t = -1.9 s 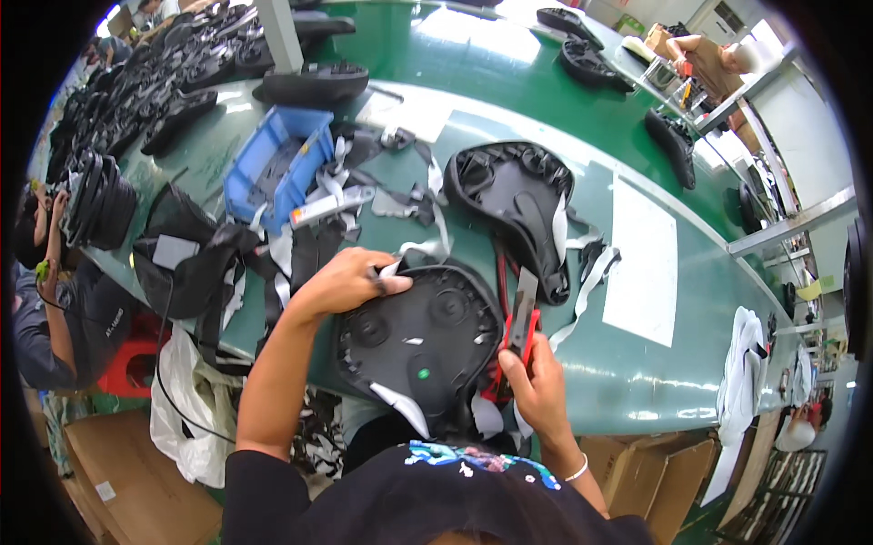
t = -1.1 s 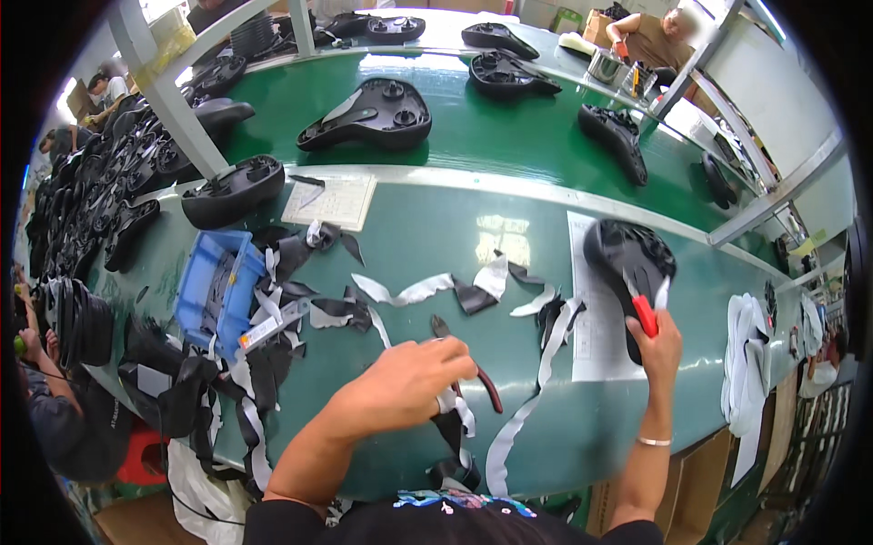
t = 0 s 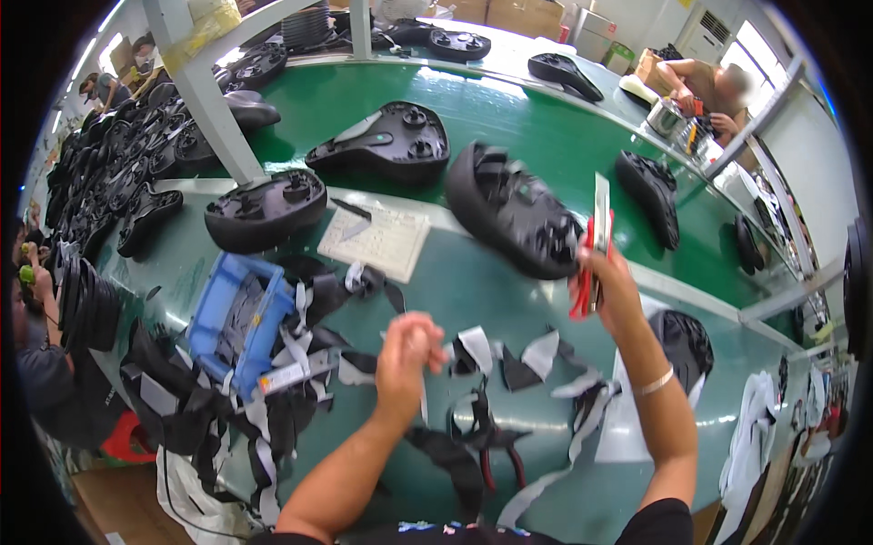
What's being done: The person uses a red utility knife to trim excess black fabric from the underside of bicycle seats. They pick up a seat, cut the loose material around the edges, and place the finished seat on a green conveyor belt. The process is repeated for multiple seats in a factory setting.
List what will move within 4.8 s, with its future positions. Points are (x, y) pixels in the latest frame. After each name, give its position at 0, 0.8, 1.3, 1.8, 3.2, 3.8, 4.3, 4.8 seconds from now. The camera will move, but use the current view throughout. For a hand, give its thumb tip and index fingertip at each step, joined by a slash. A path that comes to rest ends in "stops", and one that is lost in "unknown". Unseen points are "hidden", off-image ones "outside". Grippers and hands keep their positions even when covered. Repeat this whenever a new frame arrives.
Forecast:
red utility knife: (595, 252) (520, 495) (492, 478) (533, 495) (518, 492) (519, 498) (519, 485) (615, 254)
black bicycle seat: (516, 211) (411, 509) (398, 526) (411, 510) (434, 498) (434, 498) (418, 513) (359, 149)
black fabric strip: hidden hidden hidden (466, 469) (234, 497) (394, 395) (428, 382) hidden
left hand: (414, 333)/(430, 329) (405, 444)/(401, 411) (356, 486)/(349, 451) (464, 479)/(459, 472) (146, 437)/(199, 482) (352, 358)/(354, 388) (417, 444)/(386, 400) (435, 329)/(413, 307)
right hand: (576, 251)/(575, 245) (516, 511)/(507, 486) (489, 501)/(517, 467) (523, 502)/(528, 475) (537, 504)/(517, 478) (534, 522)/(528, 491) (484, 508)/(548, 455) (589, 267)/(607, 258)

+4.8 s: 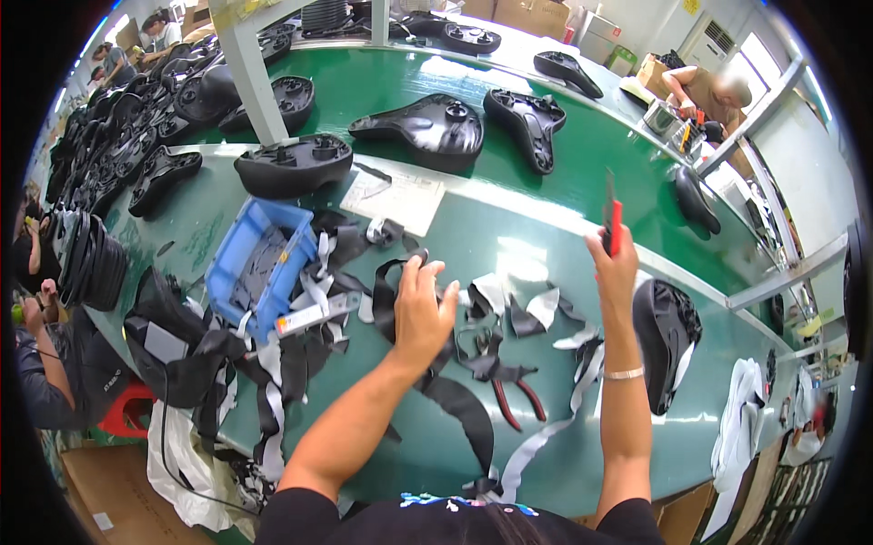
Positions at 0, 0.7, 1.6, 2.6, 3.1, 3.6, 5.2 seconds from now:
red utility knife: (612, 226) (576, 276) (529, 426) (507, 412) (524, 456) (552, 458) (514, 409)
black bicycle seat: (525, 125) (515, 191) (424, 415) (427, 476) (441, 471) (437, 447) (427, 392)
left hand: (453, 280)/(435, 259) (480, 296)/(442, 253) (415, 364)/(409, 341) (483, 431)/(467, 423) (374, 379)/(394, 393) (500, 439)/(476, 427) (450, 302)/(436, 311)
right hand: (590, 236)/(605, 230) (538, 296)/(542, 283) (532, 444)/(518, 416) (498, 438)/(516, 390) (529, 482)/(528, 454) (547, 476)/(561, 440) (521, 430)/(522, 395)

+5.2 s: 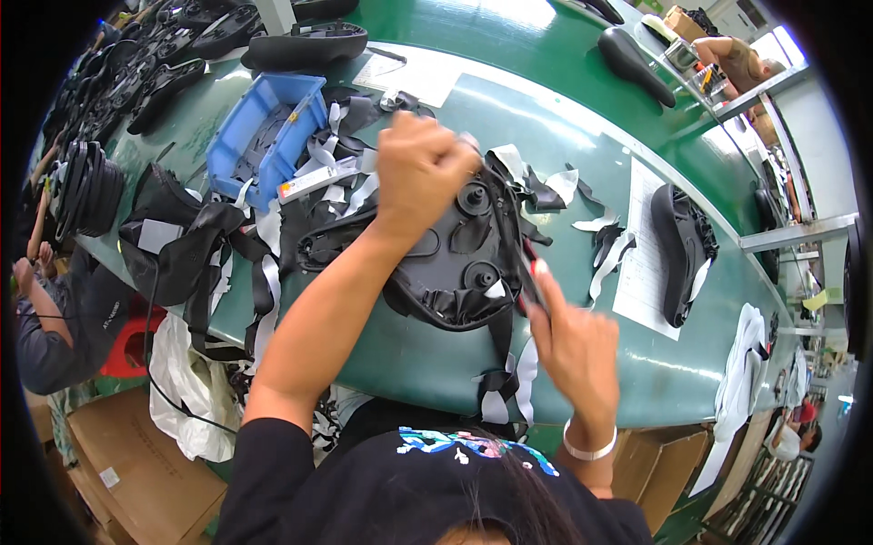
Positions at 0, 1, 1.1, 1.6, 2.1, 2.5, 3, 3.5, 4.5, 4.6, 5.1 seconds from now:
red utility knife: (532, 279) (553, 314) (547, 307) (542, 370) (559, 328) (654, 171) (544, 24) (674, 137) (530, 347) (529, 373) (607, 264)
black bicycle seat: (436, 252) (451, 344) (448, 341) (457, 343) (453, 335) outside stops
black bicycle seat: (633, 64) (633, 64) (633, 64) (633, 64) (633, 64) (633, 64) (633, 64) (646, 75) (450, 306) (451, 318) (443, 323)
black fabric strip: hidden (479, 299) (469, 309) (368, 151) (439, 285) hidden hidden hidden hidden hidden hidden
left hand: (465, 152)/(449, 162) (493, 321)/(470, 303) (486, 322)/(456, 306) (306, 44)/(311, 102) (445, 256)/(427, 252) (507, 218)/(511, 185) (485, 209)/(478, 185) (490, 175)/(478, 166) (426, 237)/(417, 237) (411, 254)/(405, 250) (385, 300)/(341, 268)
right hand: (539, 305)/(540, 264) (560, 335)/(552, 288) (555, 331)/(544, 283) (537, 402)/(555, 357) (550, 339)/(586, 300) (632, 169)/(646, 155) (534, 16)/(550, 15) (652, 134)/(649, 114) (527, 375)/(540, 336) (520, 397)/(540, 357) (579, 271)/(594, 237)

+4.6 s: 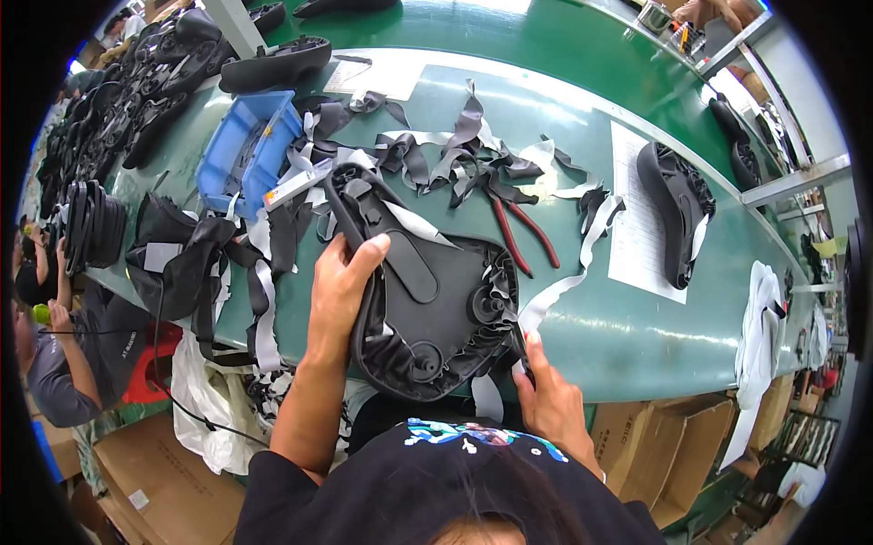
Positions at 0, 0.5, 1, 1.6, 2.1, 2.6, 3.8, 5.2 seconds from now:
red utility knife: (522, 347) (585, 225) (538, 278) (521, 232) (519, 234) (553, 298) (490, 199) (671, 141)
black bicycle seat: (430, 297) (425, 304) (434, 307) (436, 260) (456, 305) (449, 310) (435, 331) (403, 47)
black fabric strip: hidden (528, 260) (478, 256) (478, 187) (395, 231) (463, 186) hidden hidden
left hand: (382, 239)/(382, 239) (366, 287)/(322, 262) (486, 260)/(472, 258) (463, 193)/(455, 177) (362, 207)/(411, 234) (383, 198)/(367, 156) (469, 249)/(456, 227) (397, 99)/(408, 112)
right hand: (517, 374)/(531, 330) (556, 235)/(569, 200) (544, 305)/(533, 260) (538, 265)/(537, 221) (548, 253)/(515, 224) (561, 314)/(547, 270) (477, 241)/(488, 195) (648, 147)/(655, 141)

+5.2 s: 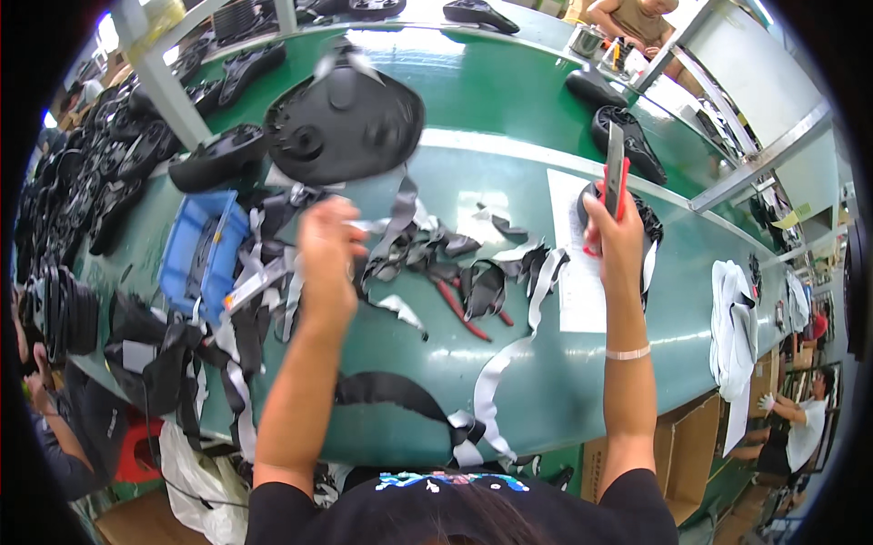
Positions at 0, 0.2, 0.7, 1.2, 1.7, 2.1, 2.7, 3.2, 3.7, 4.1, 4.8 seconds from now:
red utility knife: (611, 188) (602, 133) (589, 146) (508, 355) (485, 395) (439, 338) (505, 367) (480, 359) (477, 316) (502, 367) (519, 428)
black bicycle seat: (344, 123) (331, 90) stops
black bicycle seat: (632, 143) (632, 143) (567, 101) (378, 352) (377, 365) (368, 389) (389, 391) (385, 382) (389, 356) (412, 404) (412, 404)
black fabric strip: hidden hidden hidden hidden hidden hidden (426, 341) (422, 305) (313, 277) (196, 370) hidden
left hand: (336, 198)/(349, 207) (457, 256)/(452, 259) (432, 234)/(435, 241) (361, 303)/(365, 291) (351, 315)/(353, 310) (328, 357)/(330, 344) (433, 362)/(425, 353) (416, 328)/(404, 270) (284, 275)/(334, 277) (101, 363)/(128, 403) (167, 270)/(192, 268)
right hand: (588, 201)/(595, 190) (585, 126)/(592, 125) (579, 136)/(581, 134) (501, 389)/(509, 339) (488, 421)/(486, 378) (439, 361)/(443, 314) (502, 384)/(500, 340) (489, 386)/(485, 347) (508, 331)/(484, 301) (527, 388)/(501, 357) (519, 449)/(526, 410)

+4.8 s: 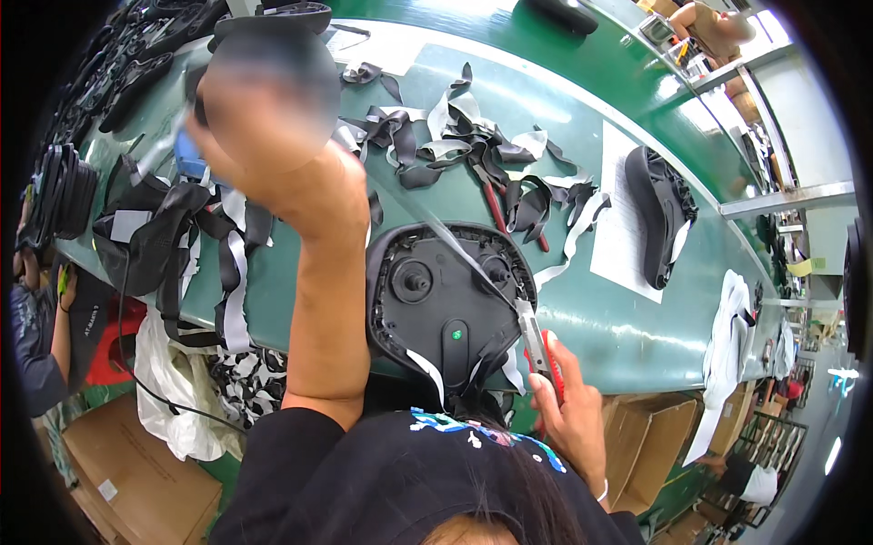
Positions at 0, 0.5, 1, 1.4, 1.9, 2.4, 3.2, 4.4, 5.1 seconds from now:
red utility knife: (540, 357) (511, 372) (657, 193) (560, 27) (589, 40) outside (512, 307) (511, 232) (580, 256)
black bicycle seat: (450, 302) (450, 302) (448, 87) outside outside outside outside outside hidden
black bicycle seat: (559, 12) (559, 12) (559, 12) (559, 12) (559, 12) outside (428, 188) (408, 280) (412, 286)
left hand: (212, 70)/(238, 83) (187, 116)/(190, 125) (385, 62)/(393, 88) (455, 124)/(449, 119) (461, 116)/(456, 115) (469, 143)/(465, 138) (394, 112)/(428, 121) (364, 236)/(354, 207) (499, 254)/(476, 216)
right hand: (535, 380)/(550, 338) (513, 398)/(518, 356) (641, 199)/(650, 183) (545, 23)/(553, 18) (580, 28)/(592, 30) outside (494, 329)/(496, 282) (502, 258)/(534, 201) (563, 273)/(580, 230)

